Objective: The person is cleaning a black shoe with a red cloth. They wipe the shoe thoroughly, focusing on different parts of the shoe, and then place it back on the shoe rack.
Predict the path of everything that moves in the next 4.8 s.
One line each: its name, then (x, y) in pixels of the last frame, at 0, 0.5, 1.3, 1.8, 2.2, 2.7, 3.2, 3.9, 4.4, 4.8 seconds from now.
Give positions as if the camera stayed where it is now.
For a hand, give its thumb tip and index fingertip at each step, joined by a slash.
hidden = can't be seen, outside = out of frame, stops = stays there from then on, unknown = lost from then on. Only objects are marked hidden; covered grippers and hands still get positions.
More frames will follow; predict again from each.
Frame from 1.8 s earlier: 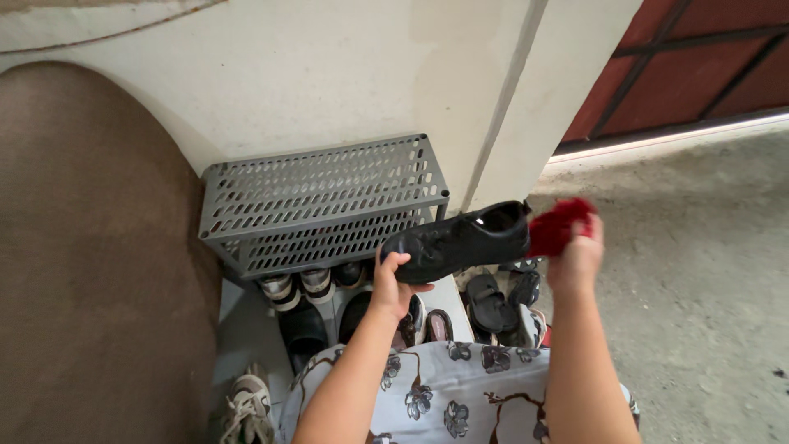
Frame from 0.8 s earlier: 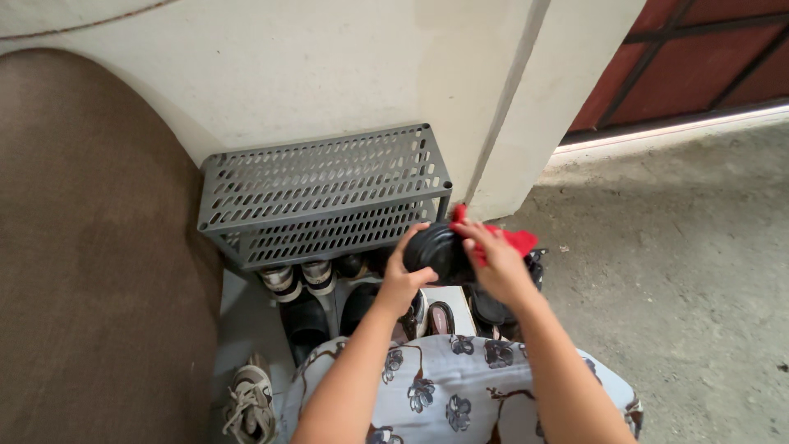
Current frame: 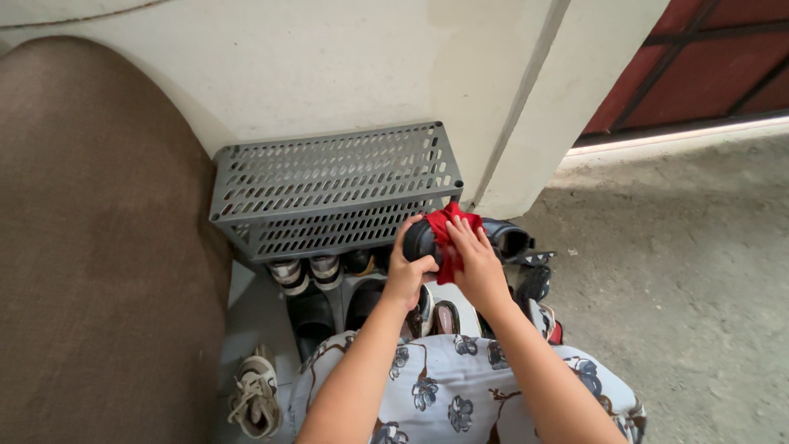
black lace-up shoe: (475, 238) (485, 234) (435, 220) (441, 217) (446, 219) (429, 220) (433, 216) (435, 214) (450, 230) (447, 224)
red cloth: (449, 234) (451, 236) (455, 239) (437, 240) (437, 248) (493, 257) (438, 267) (451, 247) (490, 249) (449, 250)
left hand: (433, 264)/(421, 219) (451, 248)/(435, 218) (401, 224)/(386, 214) (413, 228)/(393, 215) (421, 232)/(399, 218) (385, 225)/(372, 219) (405, 229)/(386, 224) (407, 229)/(389, 223) (419, 244)/(399, 227) (418, 245)/(394, 227)
right hand: (450, 253)/(449, 222) (462, 244)/(456, 229) (466, 235)/(472, 231) (439, 260)/(433, 243) (436, 258)/(431, 244) (506, 219)/(504, 213) (442, 248)/(442, 240) (426, 261)/(423, 252) (518, 214)/(519, 212) (448, 246)/(452, 240)

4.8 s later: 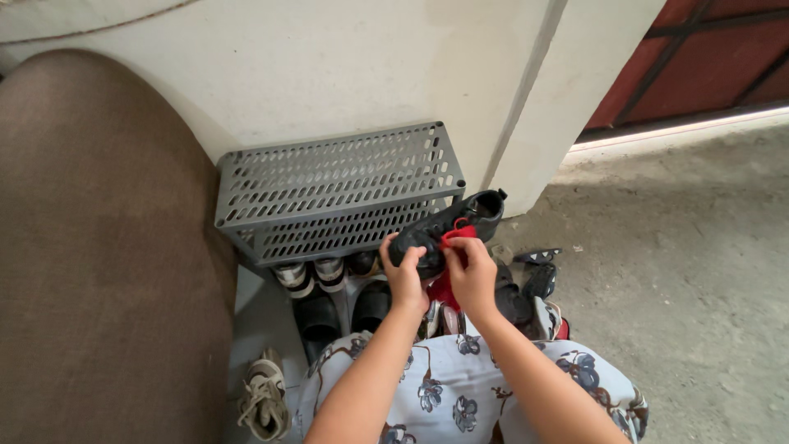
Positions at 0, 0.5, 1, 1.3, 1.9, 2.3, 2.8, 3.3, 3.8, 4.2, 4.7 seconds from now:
black lace-up shoe: (449, 227) (444, 229) (453, 236) (436, 256) (429, 252) (431, 253) (452, 244) (441, 249) (450, 248) (438, 246) (452, 245)
red cloth: (451, 253) (509, 239) (505, 207) (453, 227) (451, 219) (465, 222) (485, 220) (465, 206) (470, 220) (453, 216) (500, 252)
left hand: (420, 248)/(397, 230) (404, 251)/(388, 232) (434, 264)/(418, 219) (439, 265)/(426, 226) (431, 262)/(419, 221) (436, 265)/(424, 224) (433, 270)/(425, 224) (439, 269)/(430, 225) (435, 271)/(428, 226) (429, 267)/(421, 225) (425, 261)/(410, 223)
right hand: (450, 249)/(454, 242) (530, 223)/(535, 219) (515, 217)/(516, 209) (451, 248)/(446, 238) (453, 244)/(446, 232) (457, 245)/(451, 235) (495, 224)/(497, 216) (458, 240)/(457, 230) (476, 231)/(476, 222) (448, 240)/(445, 227) (505, 231)/(506, 229)

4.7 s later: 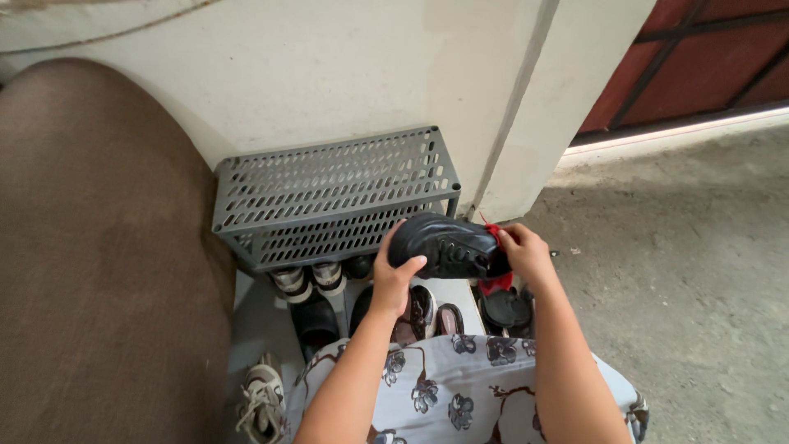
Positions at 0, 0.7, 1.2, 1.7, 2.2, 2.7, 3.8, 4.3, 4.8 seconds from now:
black lace-up shoe: (449, 247) (445, 251) (442, 253) (439, 244) (448, 275) (445, 273) (435, 281) (438, 285) (444, 282)
red cloth: (497, 253) (458, 215) (455, 215) (458, 229) (488, 244) (483, 207) (463, 222) (468, 216) (503, 236)
left hand: (422, 263)/(407, 224) (451, 267)/(434, 233) (449, 265)/(435, 232) (444, 255)/(426, 226) (456, 281)/(440, 228) (458, 276)/(438, 230) (450, 277)/(428, 228) (453, 279)/(433, 230) (444, 267)/(439, 234)
right hand: (501, 232)/(502, 231) (464, 233)/(464, 222) (461, 230)/(459, 216) (439, 248)/(452, 220) (487, 223)/(471, 227) (486, 220)/(489, 211) (465, 239)/(465, 228) (471, 234)/(471, 223) (520, 223)/(518, 217)

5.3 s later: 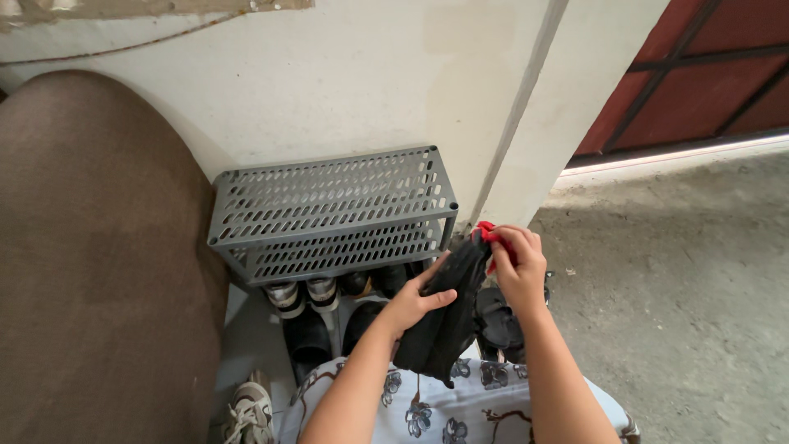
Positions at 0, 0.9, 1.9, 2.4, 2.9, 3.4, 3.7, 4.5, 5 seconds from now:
black lace-up shoe: (446, 308) (437, 264) (445, 261) (427, 240) stops
red cloth: (488, 236) (500, 257) (499, 249) (467, 243) (435, 274) (432, 278) (429, 277) (423, 275) (422, 279)
left hand: (455, 295)/(450, 255) (442, 278)/(405, 234) (407, 253)/(407, 242) (402, 254)/(384, 238) (398, 262)/(377, 239) (398, 265)/(378, 239) (394, 266)/(378, 238) (412, 260)/(388, 238) (402, 263)/(382, 237)
right hand: (497, 245)/(493, 236) (517, 245)/(514, 238) (488, 253)/(490, 245) (435, 279)/(434, 265) (437, 281)/(434, 267) (438, 283)/(433, 270) (432, 288)/(429, 274) (423, 283)/(423, 270) (422, 288)/(421, 275)

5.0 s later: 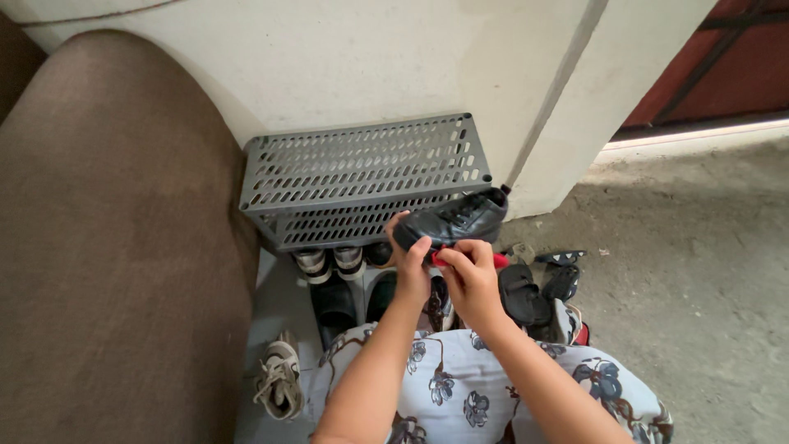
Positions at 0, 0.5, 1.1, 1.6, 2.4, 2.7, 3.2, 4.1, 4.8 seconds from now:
red cloth: (444, 258) (539, 223) (514, 224) (464, 241) (472, 240) (502, 228) (492, 230) (447, 256) (444, 257)
left hand: (424, 241)/(404, 214) (379, 234)/(387, 210) (374, 233)/(392, 211) (380, 234)/(393, 212) (384, 235)/(409, 217) (379, 237)/(397, 215) (380, 235)/(401, 214) (410, 246)/(392, 220) (409, 249)/(390, 217)
right hand: (443, 267)/(443, 254) (538, 217)/(542, 214) (516, 232)/(515, 218) (468, 254)/(460, 243) (481, 244)/(469, 238) (505, 235)/(495, 224) (502, 236)/(490, 226) (457, 262)/(446, 255) (450, 266)/(441, 260)

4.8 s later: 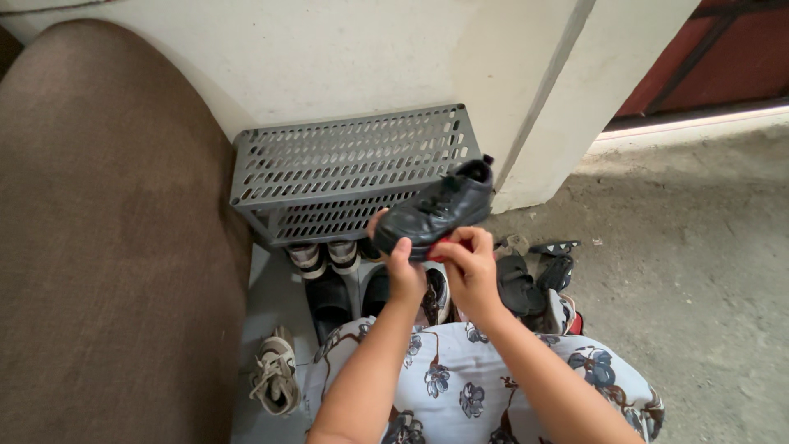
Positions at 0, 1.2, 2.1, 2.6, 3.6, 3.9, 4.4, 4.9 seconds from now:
black lace-up shoe: (436, 210) (451, 219) (395, 193) (393, 193) (393, 193) (393, 189) (403, 198) (453, 211)
red cloth: (440, 250) (536, 204) (454, 238) (458, 243) (474, 236) (448, 243) (504, 232) (513, 234)
left hand: (404, 243)/(384, 211) (365, 219)/(418, 195) (417, 214)/(387, 201) (429, 221)/(383, 210) (424, 222)/(385, 209) (423, 223)/(385, 210) (382, 213)/(428, 201) (432, 234)/(459, 230)
right hand: (446, 259)/(437, 253) (533, 209)/(530, 197) (453, 245)/(453, 234) (456, 248)/(456, 237) (484, 233)/(487, 228) (448, 251)/(447, 238) (516, 218)/(515, 216) (536, 216)/(532, 212)

